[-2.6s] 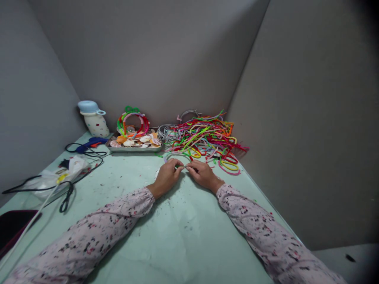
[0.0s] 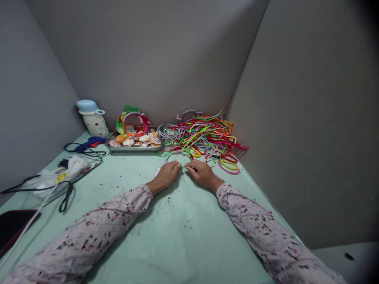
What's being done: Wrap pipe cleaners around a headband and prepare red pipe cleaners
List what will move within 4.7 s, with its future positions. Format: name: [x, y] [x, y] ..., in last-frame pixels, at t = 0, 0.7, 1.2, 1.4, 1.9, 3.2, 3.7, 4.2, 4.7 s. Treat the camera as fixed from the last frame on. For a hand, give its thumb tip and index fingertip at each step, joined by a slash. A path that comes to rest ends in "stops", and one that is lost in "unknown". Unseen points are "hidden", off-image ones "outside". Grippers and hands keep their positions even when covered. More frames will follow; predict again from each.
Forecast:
left hand: [180, 164]/[179, 173] [180, 169]/[183, 166] [182, 168]/[183, 165] [182, 168]/[183, 166] [182, 168]/[182, 167] [183, 167]/[183, 168] [182, 167]/[180, 169] stops

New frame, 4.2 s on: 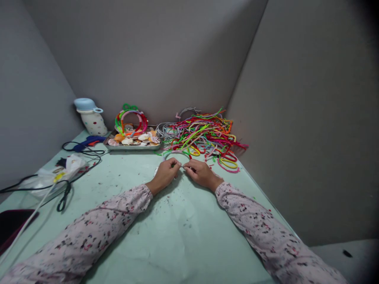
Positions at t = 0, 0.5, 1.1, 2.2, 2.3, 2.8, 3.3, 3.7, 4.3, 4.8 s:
left hand: [180, 164]/[179, 169] [179, 163]/[179, 169] [180, 167]/[183, 163] [181, 167]/[182, 161] [181, 167]/[181, 162] [180, 167]/[181, 168] stops

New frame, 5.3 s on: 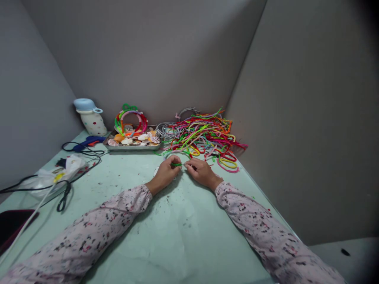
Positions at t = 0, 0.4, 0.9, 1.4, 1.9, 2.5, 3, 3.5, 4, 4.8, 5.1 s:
pale pink pipe cleaner: hidden hidden hidden hidden hidden hidden hidden hidden [209, 154] [207, 171] [213, 152]
long red pipe cleaner: hidden hidden hidden hidden hidden hidden hidden hidden [221, 156] [221, 156] [218, 148]
left hand: [181, 168]/[181, 164] [180, 167]/[181, 164] [181, 167]/[181, 164] [181, 167]/[181, 162] [180, 167]/[182, 165] [181, 165]/[182, 164] [179, 164]/[180, 165] [180, 164]/[181, 164] [174, 151]/[175, 150] [180, 152]/[181, 153] [180, 153]/[182, 154]
right hand: [187, 167]/[183, 167] [187, 167]/[183, 167] [187, 167]/[183, 167] [187, 167]/[183, 167] [187, 167]/[183, 167] [187, 167]/[183, 167] [187, 166]/[183, 164] [187, 166]/[184, 166] [186, 170]/[184, 171] [217, 153]/[214, 152] [219, 143]/[219, 146]

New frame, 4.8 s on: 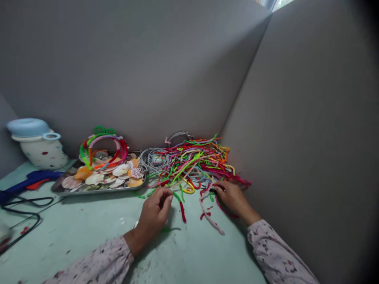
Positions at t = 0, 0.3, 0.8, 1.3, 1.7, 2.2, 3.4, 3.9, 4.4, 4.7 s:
pale pink pipe cleaner: [205, 213] [213, 190] [207, 184] [199, 191] [191, 199] [189, 204] hidden hidden hidden hidden
long red pipe cleaner: [220, 205] [221, 191] [216, 188] [203, 193] [191, 197] [177, 189] [221, 189] [226, 189] stops
left hand: [171, 197]/[173, 196] [171, 197]/[174, 197] [171, 197]/[174, 195] [172, 197]/[174, 195] [180, 205]/[181, 191] [169, 190]/[169, 190] [172, 196]/[171, 192] [173, 198]/[173, 197] [173, 196]/[172, 195] [163, 186]/[162, 183]
right hand: [216, 187]/[212, 185] [219, 179]/[219, 181] [220, 175]/[221, 175] unknown

